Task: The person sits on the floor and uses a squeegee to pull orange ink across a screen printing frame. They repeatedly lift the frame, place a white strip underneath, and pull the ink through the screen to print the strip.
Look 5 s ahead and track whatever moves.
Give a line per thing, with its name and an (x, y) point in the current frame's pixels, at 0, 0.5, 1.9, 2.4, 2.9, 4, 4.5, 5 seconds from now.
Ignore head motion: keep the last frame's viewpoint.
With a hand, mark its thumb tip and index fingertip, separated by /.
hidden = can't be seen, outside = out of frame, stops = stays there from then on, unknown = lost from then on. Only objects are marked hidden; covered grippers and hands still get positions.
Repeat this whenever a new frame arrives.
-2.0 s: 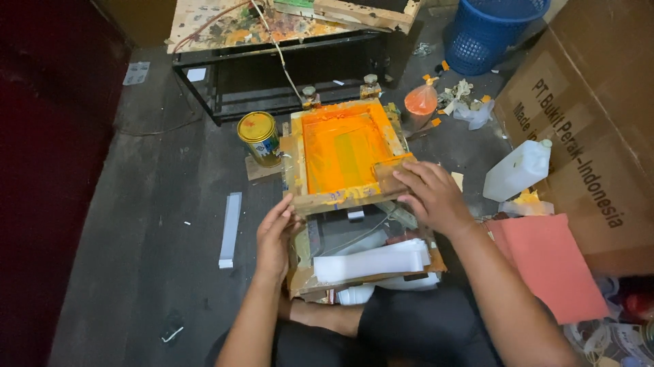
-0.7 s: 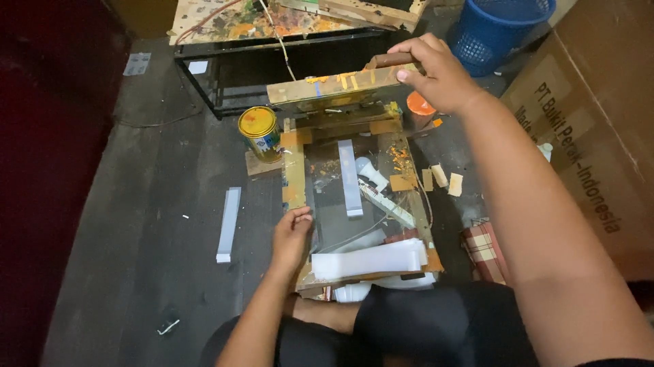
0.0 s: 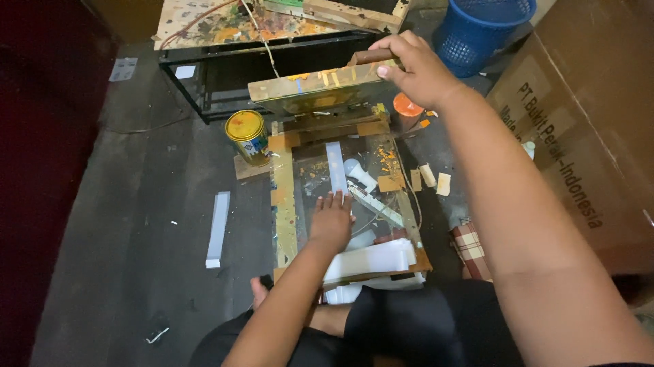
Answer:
wooden screen printing frame with orange ink: (323, 97) (322, 96) (338, 162) stops
small wooden squeegee: (371, 57) (372, 55) (381, 189) (382, 202) stops
white strip: (337, 176) (346, 184) (367, 260) (352, 230) (328, 216) (250, 190) (217, 206) (224, 222)
left hand: (352, 217)/(348, 195) (334, 229)/(345, 211) (313, 268)/(327, 257) (300, 252)/(306, 239) (292, 240)/(292, 228) (260, 232)/(258, 228) (244, 242)/(241, 245) (247, 253)/(250, 250)
right hand: (381, 69)/(372, 49) (382, 68)/(372, 49) (386, 211)/(379, 191) (386, 222)/(377, 204) (368, 193)/(368, 187) (286, 143)/(282, 137) (236, 165)/(229, 159) (233, 186)/(227, 186)

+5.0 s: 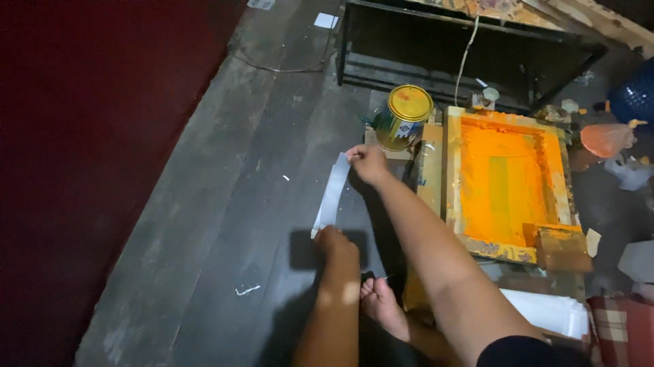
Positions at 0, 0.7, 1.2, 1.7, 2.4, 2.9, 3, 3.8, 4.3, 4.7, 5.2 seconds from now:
wooden screen printing frame with orange ink: (508, 183) (508, 183) (508, 183) (508, 183) (508, 183) (508, 183) (508, 183) (527, 163) (546, 128) (551, 118) (544, 110)
small wooden squeegee: (562, 248) (562, 248) (562, 248) (562, 248) (542, 241) (544, 240) (544, 238) (610, 210) outside outside outside
left hand: (327, 229)/(329, 227) (323, 222)/(317, 235) (327, 211)/(307, 218) (377, 210)/(366, 195) (490, 307)/(486, 267) (476, 304)/(488, 292) (473, 303)/(487, 292) (473, 298)/(482, 293) (474, 298)/(477, 304) (481, 298)/(480, 304) (481, 290)/(502, 288)
right hand: (351, 160)/(344, 157) (346, 171)/(352, 155) (397, 232)/(392, 206) (557, 261)/(568, 229) (523, 262)/(527, 229) (527, 256)/(530, 233) (527, 257)/(528, 234) (585, 238)/(587, 214) (650, 162)/(641, 128) outside outside

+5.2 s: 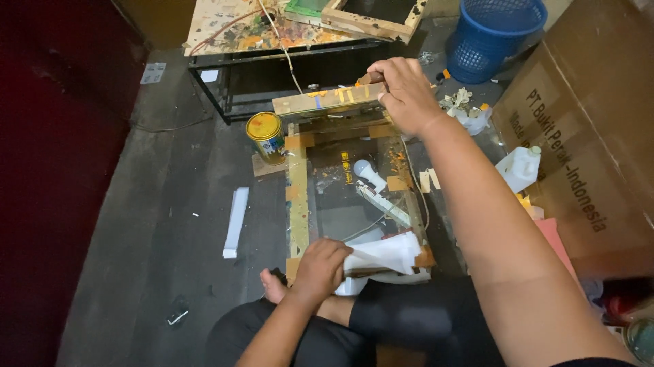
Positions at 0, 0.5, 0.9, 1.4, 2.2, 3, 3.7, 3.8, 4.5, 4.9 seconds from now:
wooden screen printing frame with orange ink: (334, 108) (334, 108) (333, 108) (333, 110) (333, 110) (334, 111) (333, 111) (334, 110) (336, 114) (339, 121)
small wooden squeegee: (374, 80) (377, 79) (375, 81) (374, 82) (374, 83) (375, 85) (374, 84) (374, 84) (376, 93) (384, 110)
white strip: (370, 251) (347, 228) (346, 216) (340, 207) (347, 187) (349, 176) (348, 176) (348, 174) (345, 181) (345, 181)
left hand: (339, 258)/(351, 251) (318, 217)/(328, 217) (339, 202)/(344, 193) (354, 244)/(345, 224) (361, 230)/(355, 213) (362, 212)/(350, 200) (358, 210)/(352, 197) (352, 207)/(349, 192) (249, 158)/(272, 137) (247, 170)/(278, 148)
right hand: (385, 94)/(371, 75) (385, 96)/(369, 77) (379, 101)/(371, 74) (379, 102)/(371, 77) (383, 105)/(373, 80) (383, 107)/(372, 78) (382, 105)/(372, 79) (381, 105)/(372, 79) (382, 117)/(374, 91) (383, 131)/(376, 108)

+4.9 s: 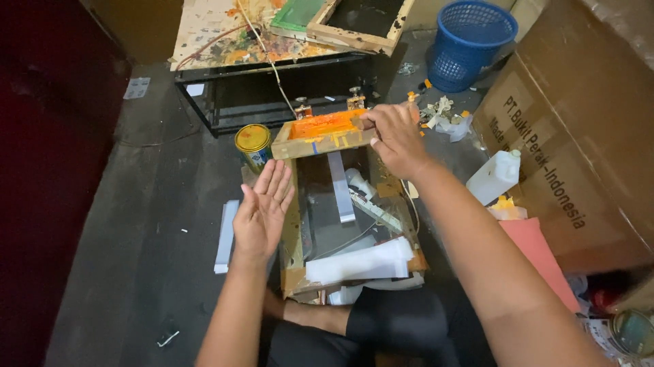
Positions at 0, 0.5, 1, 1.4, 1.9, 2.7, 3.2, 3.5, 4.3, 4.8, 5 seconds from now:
wooden screen printing frame with orange ink: (329, 133) (334, 150) (338, 166) (338, 169) stops
small wooden squeegee: (372, 121) (375, 156) (376, 188) (378, 194) (361, 185) (341, 188) (331, 147) (331, 154) (344, 208) (332, 169) (333, 149)
left hand: (240, 184)/(270, 161) (250, 214)/(278, 193) (283, 228)/(290, 214) (294, 228)/(294, 219) (302, 229)/(298, 227) (297, 237)/(300, 232) (297, 232)/(300, 237) (297, 231)/(299, 237) stops
right hand: (372, 142)/(364, 119) (374, 174)/(365, 153) (378, 207)/(368, 189) (382, 212)/(376, 196) (363, 185)/(356, 177) (332, 189)/(333, 181) (325, 156)/(324, 148) (327, 160)/(323, 160) (341, 210)/(335, 209) (328, 164)/(325, 163) (328, 146)/(326, 146)

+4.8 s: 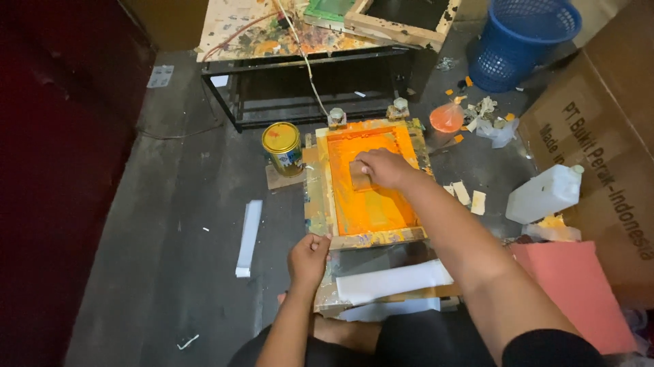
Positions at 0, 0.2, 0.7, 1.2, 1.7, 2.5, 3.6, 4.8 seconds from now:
small wooden squeegee: (366, 174) (367, 152) (373, 174) (381, 220) (369, 167) (371, 193) (363, 154) (370, 204)
right hand: (362, 168)/(358, 167) (362, 149)/(360, 147) (368, 178)/(363, 174) (378, 221)/(370, 217) (363, 173)/(360, 170) (367, 198)/(362, 195) (357, 159)/(355, 156) (365, 201)/(363, 200)

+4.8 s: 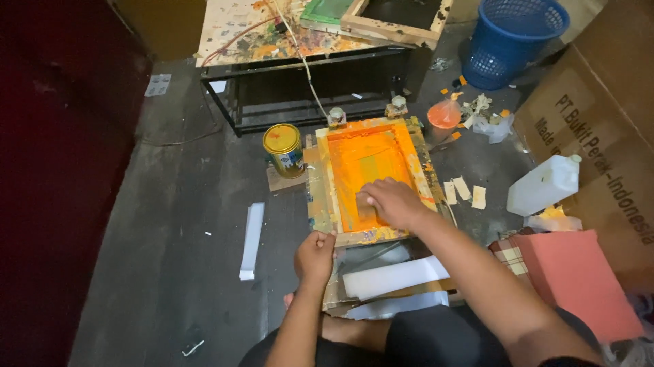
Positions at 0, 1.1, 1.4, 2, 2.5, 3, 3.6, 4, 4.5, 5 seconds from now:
small wooden squeegee: (373, 203) (376, 209) (382, 220) (362, 164) (365, 175) (380, 221) (363, 174) (360, 163) (378, 220) (370, 198)
right hand: (368, 200)/(365, 200) (375, 216)/(369, 208) (379, 225)/(370, 221) (355, 159)/(359, 160) (359, 183)/(357, 179) (378, 226)/(368, 219) (356, 169)/(359, 171) (356, 169)/(355, 166) (374, 225)/(365, 220) (363, 194)/(363, 194)

